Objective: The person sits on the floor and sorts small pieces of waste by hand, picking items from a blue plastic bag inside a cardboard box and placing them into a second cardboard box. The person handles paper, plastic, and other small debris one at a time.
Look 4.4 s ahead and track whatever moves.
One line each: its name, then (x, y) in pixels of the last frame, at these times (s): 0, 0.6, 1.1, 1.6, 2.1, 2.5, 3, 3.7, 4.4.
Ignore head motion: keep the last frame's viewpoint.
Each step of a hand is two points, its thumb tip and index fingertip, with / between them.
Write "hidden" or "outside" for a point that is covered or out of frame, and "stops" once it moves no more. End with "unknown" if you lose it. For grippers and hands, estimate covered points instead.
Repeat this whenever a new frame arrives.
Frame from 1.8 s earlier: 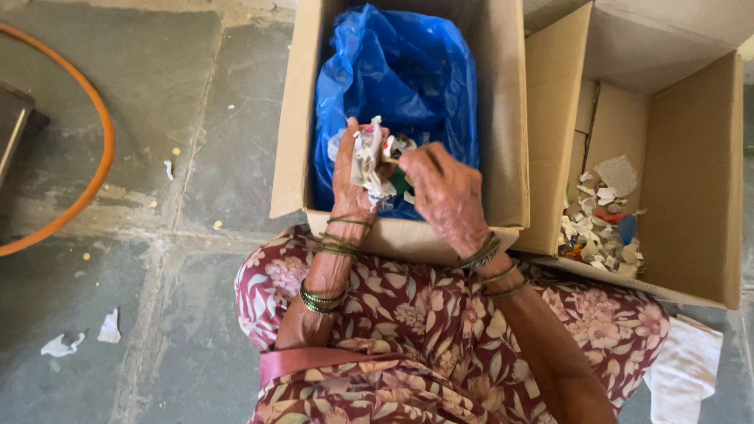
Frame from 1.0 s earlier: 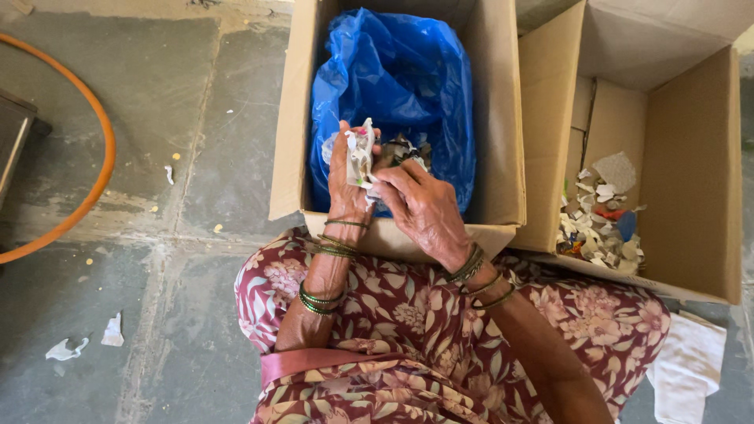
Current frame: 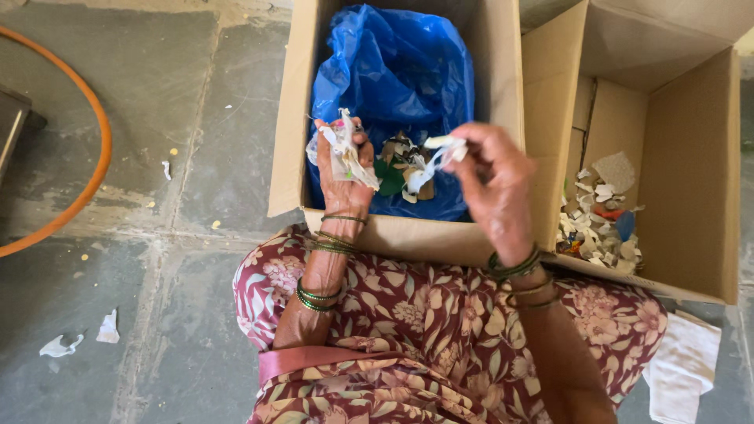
bunch of paper and plastic scraps: (345, 151) (382, 162) (399, 171) (396, 173) (388, 167) (386, 166) (384, 162) (377, 165) (371, 160)
clear plastic wrapper: hidden hidden (422, 149) (454, 118) (413, 174) hidden hidden hidden hidden
left hand: (318, 129)/(341, 123) (375, 121)/(398, 135) (400, 131)/(426, 135) (398, 132)/(421, 125) (383, 126)/(403, 133) (381, 125)/(399, 138) (369, 122)/(389, 133) (364, 122)/(389, 136) (351, 120)/(379, 133)
right hand: (455, 149)/(456, 136) (455, 126)/(444, 114) (443, 127)/(438, 124) (494, 91)/(488, 88) (449, 126)/(446, 114) (419, 132)/(423, 130) (434, 133)/(435, 122) (396, 154)/(407, 150) (452, 122)/(455, 121)

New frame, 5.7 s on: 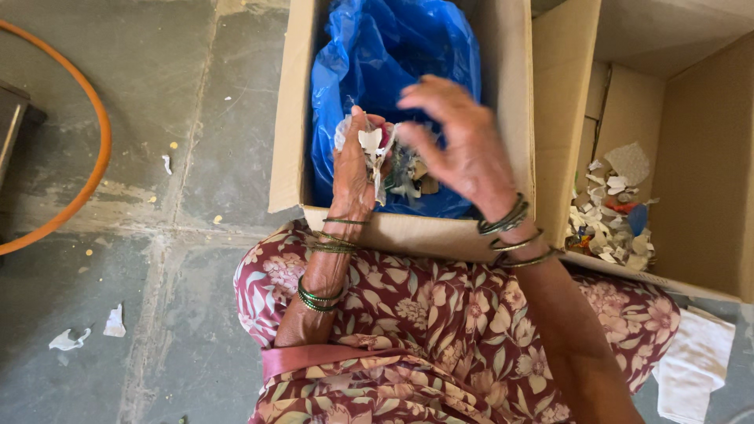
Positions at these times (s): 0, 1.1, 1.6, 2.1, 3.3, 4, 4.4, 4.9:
small tan cardboard piece: hidden hidden (442, 114) hidden (420, 185) stops
translucent white plastic film: hidden hidden hidden hidden (356, 131) (365, 132) (365, 126) (374, 132)
magenta scrap: hidden (378, 131) (373, 129) hidden (379, 134) hidden hidden (391, 142)
left hand: (353, 112)/(377, 127) (350, 114)/(374, 124) (344, 113)/(370, 122) (339, 113)/(380, 121) (320, 112)/(376, 127) (334, 114)/(382, 126) (379, 119)/(388, 124) (340, 110)/(391, 119)
right hand: (397, 126)/(403, 106) (378, 160)/(393, 151) (455, 108)/(458, 99) (376, 170)/(367, 139) (410, 110)/(409, 102) (385, 164)/(368, 136) (389, 144)/(388, 127) (410, 125)/(408, 102)

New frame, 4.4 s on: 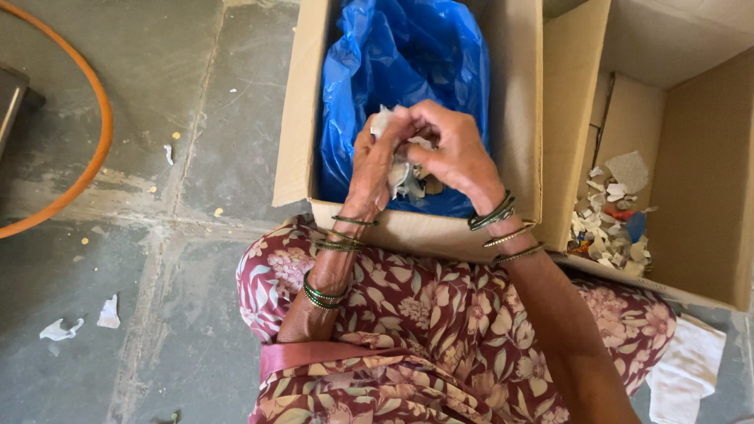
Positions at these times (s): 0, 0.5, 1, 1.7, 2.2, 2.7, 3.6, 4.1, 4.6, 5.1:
translucent white plastic film: (382, 122) (390, 129) (420, 97) (429, 144) (429, 144) (429, 144) (429, 144) (429, 144) hidden hidden
magenta scrap: hidden (405, 139) (412, 150) (405, 136) (411, 134) (402, 132) (388, 128) (412, 121) (439, 145) (439, 145)
left hand: (396, 115)/(403, 121) (357, 105)/(406, 116) (383, 103)/(420, 122) (385, 106)/(404, 132) (396, 117)/(407, 132) (382, 113)/(410, 120) (355, 101)/(397, 123) (385, 109)/(412, 124) (373, 105)/(400, 122) (368, 103)/(399, 116)
right hand: (405, 141)/(406, 124) (428, 123)/(427, 99) (443, 61)/(444, 60) (467, 89)/(463, 87) (429, 127)/(424, 117) (410, 139)/(392, 101) (462, 100)/(459, 82) (426, 115)/(425, 110) (434, 134)/(438, 103) (438, 138)/(443, 109)

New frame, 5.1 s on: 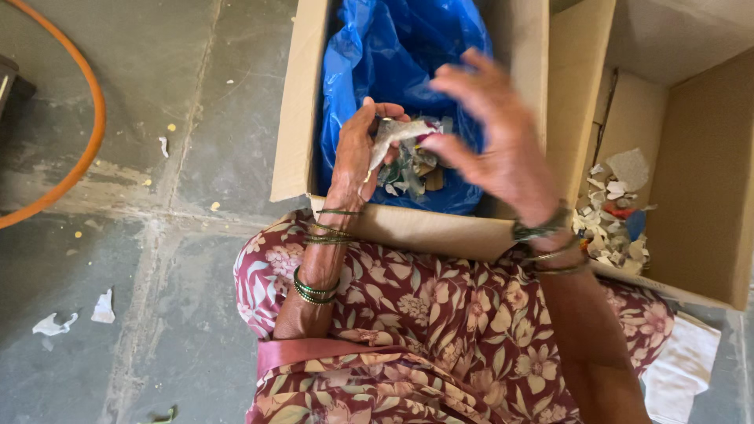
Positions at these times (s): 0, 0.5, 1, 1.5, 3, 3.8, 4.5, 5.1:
bunch of torn paper and cardboard scraps: (609, 228) (609, 228) (609, 228) (609, 228) (677, 186) (421, 122) (393, 138) (388, 142)
bubble wrap piece: (398, 132) (473, 69) (429, 93) stops
left hand: (365, 99)/(397, 112) (355, 98)/(392, 108) (419, 132)/(428, 118) (437, 180)/(435, 158) (448, 157)/(434, 114) (367, 104)/(400, 84) (378, 113)/(396, 112) (380, 122)/(393, 119)
right hand: (436, 135)/(442, 105) (496, 82)/(500, 73) (481, 117)/(481, 94) (626, 170)/(631, 158) (686, 190)/(691, 176) (432, 124)/(430, 98) (396, 176)/(386, 129) (403, 191)/(384, 138)

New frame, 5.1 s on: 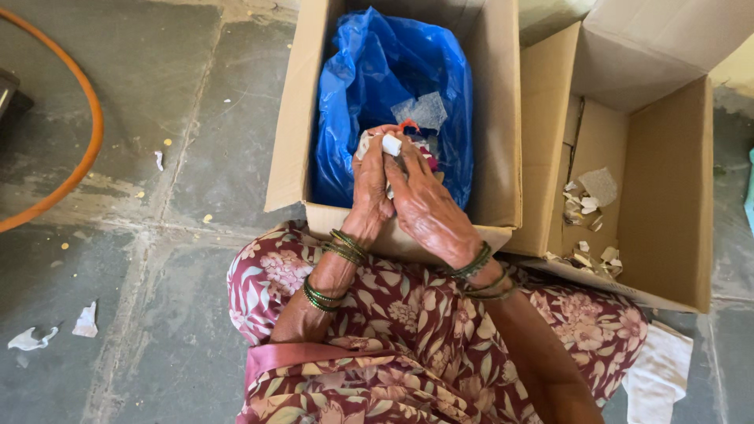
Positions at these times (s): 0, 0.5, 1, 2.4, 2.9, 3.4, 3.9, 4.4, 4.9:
bunch of torn paper and cardboard scraps: (390, 151) (390, 154) (372, 148) (391, 157) (388, 163) (390, 161) (385, 163) (394, 163) (377, 153)
small white strip: hidden (413, 168) (475, 105) hidden hidden hidden hidden hidden hidden
red plastic scrap: (406, 124) (405, 122) (391, 115) (459, 125) (433, 203) stops
blue plastic scrap: hidden hidden (406, 171) (403, 202) (405, 208) (407, 205) (408, 205) (412, 208) (403, 185)
left hand: (380, 133)/(393, 131) (388, 129)/(391, 126) (370, 122)/(375, 115) (395, 133)/(400, 128) (401, 137)/(409, 137) (398, 134)/(407, 134) (398, 135)/(410, 131) (404, 134)/(414, 136) (377, 122)/(385, 120)
right hand: (403, 196)/(388, 145) (412, 173)/(405, 157) (501, 130)/(491, 122) (471, 127)/(472, 122) (424, 147)/(420, 139) (420, 149)/(419, 133) (454, 134)/(449, 125) (446, 147)/(445, 145) (417, 184)/(419, 178)

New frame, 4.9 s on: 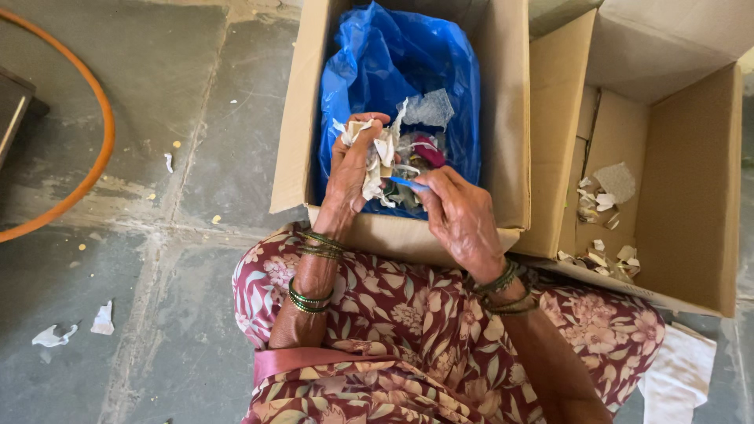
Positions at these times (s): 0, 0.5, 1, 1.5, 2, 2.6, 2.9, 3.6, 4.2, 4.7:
bunch of torn paper and cardboard scraps: (376, 154) (368, 154) (394, 170) (398, 172) (403, 173) (380, 160) (382, 161) (385, 170) (383, 162) (377, 161)
blue plastic scrap: (408, 184) (453, 122) hidden hidden hidden hidden hidden hidden hidden hidden
long white strip: hidden hidden (376, 139) (391, 126) (419, 78) hidden hidden hidden hidden hidden
white paper scrap: hidden hidden hidden hidden hidden hidden (396, 142) (387, 146) (429, 110) (483, 104)
left hand: (376, 122)/(385, 119) (371, 123)/(377, 118) (406, 159)/(409, 143) (413, 161)/(415, 132) (415, 162)/(421, 152) (375, 123)/(393, 124) (376, 123)/(394, 124) (369, 124)/(395, 130) (366, 114)/(397, 130) (354, 113)/(388, 124)
right hand: (417, 185)/(419, 179) (528, 151)/(508, 141) (381, 146)/(375, 124) (398, 106)/(395, 105) (490, 46)/(477, 48) (445, 111)/(440, 107) (403, 135)/(405, 132) (382, 160)/(379, 115) (438, 109)/(436, 93) (488, 105)/(488, 95)

